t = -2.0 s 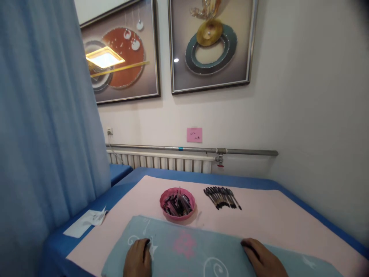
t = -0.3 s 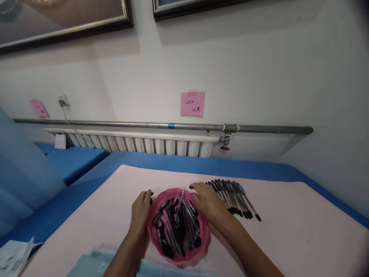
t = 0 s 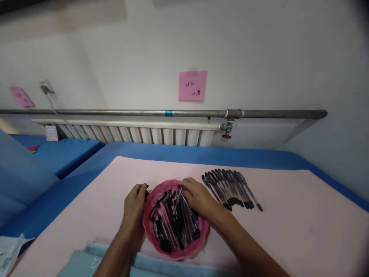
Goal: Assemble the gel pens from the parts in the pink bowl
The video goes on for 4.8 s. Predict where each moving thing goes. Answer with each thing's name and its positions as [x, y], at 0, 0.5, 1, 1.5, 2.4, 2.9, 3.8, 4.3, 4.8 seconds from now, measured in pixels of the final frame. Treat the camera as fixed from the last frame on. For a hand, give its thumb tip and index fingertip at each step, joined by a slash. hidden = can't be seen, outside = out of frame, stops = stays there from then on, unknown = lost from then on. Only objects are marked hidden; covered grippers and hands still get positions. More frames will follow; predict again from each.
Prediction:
clear pen barrel: hidden hidden [151, 197] [154, 202] [166, 200] [168, 203] [141, 196] stops
gel ink refill: hidden hidden hidden hidden [189, 178] [189, 179] [137, 186] [139, 187] [141, 185]
left hand: [148, 184]/[151, 190] [166, 203]/[170, 198] [153, 190]/[154, 186] [156, 197]/[157, 196] [164, 202]/[170, 201] [168, 205]/[173, 205] [138, 186]/[137, 183] [141, 186]/[140, 182] [145, 187]/[143, 184]
right hand: [184, 189]/[175, 187] [172, 193]/[162, 194] [179, 235]/[168, 224] [182, 221]/[173, 218] [185, 181]/[186, 180] [182, 185]/[181, 186] [171, 218]/[168, 222] [164, 226]/[160, 224] [163, 227]/[156, 229]

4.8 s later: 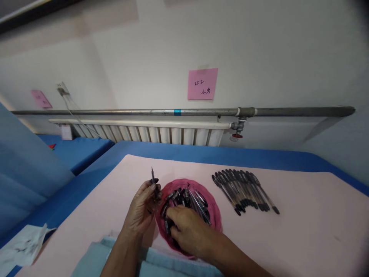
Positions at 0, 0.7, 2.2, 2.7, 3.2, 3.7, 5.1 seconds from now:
clear pen barrel: [155, 192] [179, 205] [173, 209] [171, 208] [165, 209] [166, 208] [174, 212]
gel ink refill: [154, 183] [184, 195] hidden hidden hidden hidden hidden
black rubber pen grip: hidden [193, 180] [183, 191] [178, 193] [171, 190] [172, 189] [181, 196]
left hand: [158, 185]/[155, 182] [182, 202]/[184, 204] [179, 200]/[178, 194] [176, 194]/[178, 195] [171, 192]/[168, 200] [172, 192]/[169, 198] [182, 196]/[180, 199]
right hand: [176, 226]/[169, 227] [195, 179]/[197, 177] [184, 193]/[185, 184] [197, 179]/[196, 173] [211, 200]/[204, 201] [211, 200]/[206, 205] [201, 184]/[193, 181]

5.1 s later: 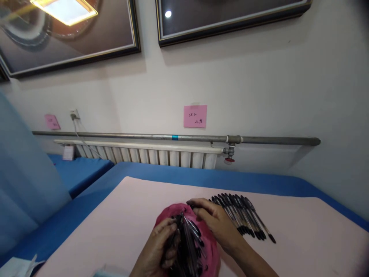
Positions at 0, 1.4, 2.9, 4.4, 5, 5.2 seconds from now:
clear pen barrel: [171, 239] [180, 234] [169, 232] [165, 227] [175, 244] [174, 244]
black rubber pen grip: [178, 221] [185, 216] [172, 214] [161, 208] [169, 214] [171, 215]
left hand: [178, 221]/[177, 225] [179, 224]/[179, 235] [171, 218]/[170, 224] [168, 217]/[164, 218] [185, 231]/[180, 235] [182, 229]/[178, 234]
right hand: [195, 208]/[189, 205] [188, 216]/[187, 204] [191, 207]/[190, 203] unknown

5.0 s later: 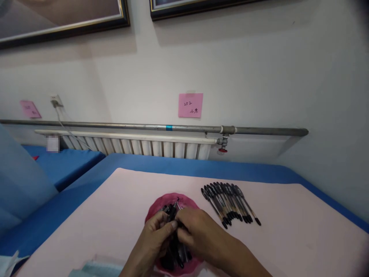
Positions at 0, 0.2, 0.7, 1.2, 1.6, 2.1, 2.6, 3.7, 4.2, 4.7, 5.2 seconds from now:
clear pen barrel: [167, 232] [166, 233] [164, 227] [169, 229] [169, 229] [171, 230] [167, 225] [163, 226] [167, 229] [169, 230] [159, 219]
black rubber pen grip: [161, 204] [164, 205] [170, 209] [175, 211] [175, 211] [177, 216] [173, 210] [170, 210] [174, 212] [174, 212] [154, 198]
silver pen tip cone: hidden hidden [181, 199] [180, 204] [180, 205] [181, 208] [176, 203] [174, 204] [177, 206] [175, 207] [151, 190]
left hand: [177, 220]/[173, 223] [175, 218]/[171, 222] [170, 211]/[169, 220] [175, 214]/[173, 223] [174, 214]/[171, 224] [173, 217]/[169, 227] [171, 211]/[169, 220] [173, 213]/[169, 223] [173, 215]/[170, 222] [173, 216]/[175, 216] [159, 209]/[161, 208]
right hand: [182, 229]/[182, 233] [181, 225]/[179, 229] [180, 201]/[179, 201] [182, 203]/[182, 205] [181, 205]/[180, 206] [180, 209]/[180, 210] [176, 204]/[174, 203] [175, 209]/[175, 208] [177, 206]/[176, 205] [176, 205]/[177, 208] [185, 194]/[182, 195]

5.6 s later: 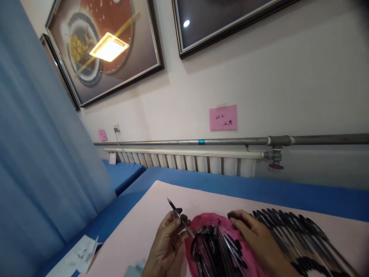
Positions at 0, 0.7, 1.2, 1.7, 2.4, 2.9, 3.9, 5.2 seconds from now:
clear pen barrel: [184, 222] [187, 228] [189, 226] [192, 230] [185, 229] [189, 230] [194, 226] [197, 229]
black rubber pen grip: [174, 207] [176, 211] [177, 209] [181, 213] [177, 209] [180, 211] [179, 220] [181, 221]
silver pen tip cone: [169, 200] [171, 204] [172, 202] [176, 207] [175, 202] [176, 203] [172, 217] [174, 217]
black pen end plug: hidden hidden hidden hidden [239, 230] [231, 231] [212, 232] [215, 236]
left hand: [182, 216]/[180, 212] [187, 220]/[183, 219] [188, 219]/[185, 216] [191, 222]/[190, 216] [186, 220]/[183, 220] [189, 221]/[187, 221] [194, 224]/[191, 220] [197, 223]/[193, 223]
right hand: [232, 218]/[227, 218] [232, 229]/[227, 234] [233, 262]/[223, 257] [223, 243]/[214, 240] [246, 232]/[239, 236] [243, 241]/[235, 244] [213, 232]/[207, 229] [216, 239]/[213, 241]

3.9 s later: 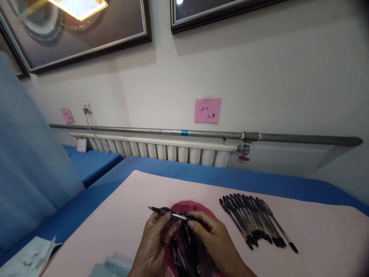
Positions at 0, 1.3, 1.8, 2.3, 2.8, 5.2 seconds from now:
clear pen barrel: [172, 215] [175, 217] [174, 217] [171, 217] [162, 221] [286, 227]
black rubber pen grip: [157, 210] [159, 211] [159, 209] [157, 205] [162, 198] hidden
silver pen tip cone: [150, 208] [152, 208] [152, 205] [152, 200] [162, 190] hidden
black pen end plug: [190, 219] [191, 223] [190, 224] [185, 227] [162, 244] [297, 251]
right hand: [190, 220]/[185, 217] [192, 225]/[189, 227] [192, 226]/[188, 227] [189, 223]/[187, 229] [199, 226]/[189, 225] [279, 213]/[276, 208]

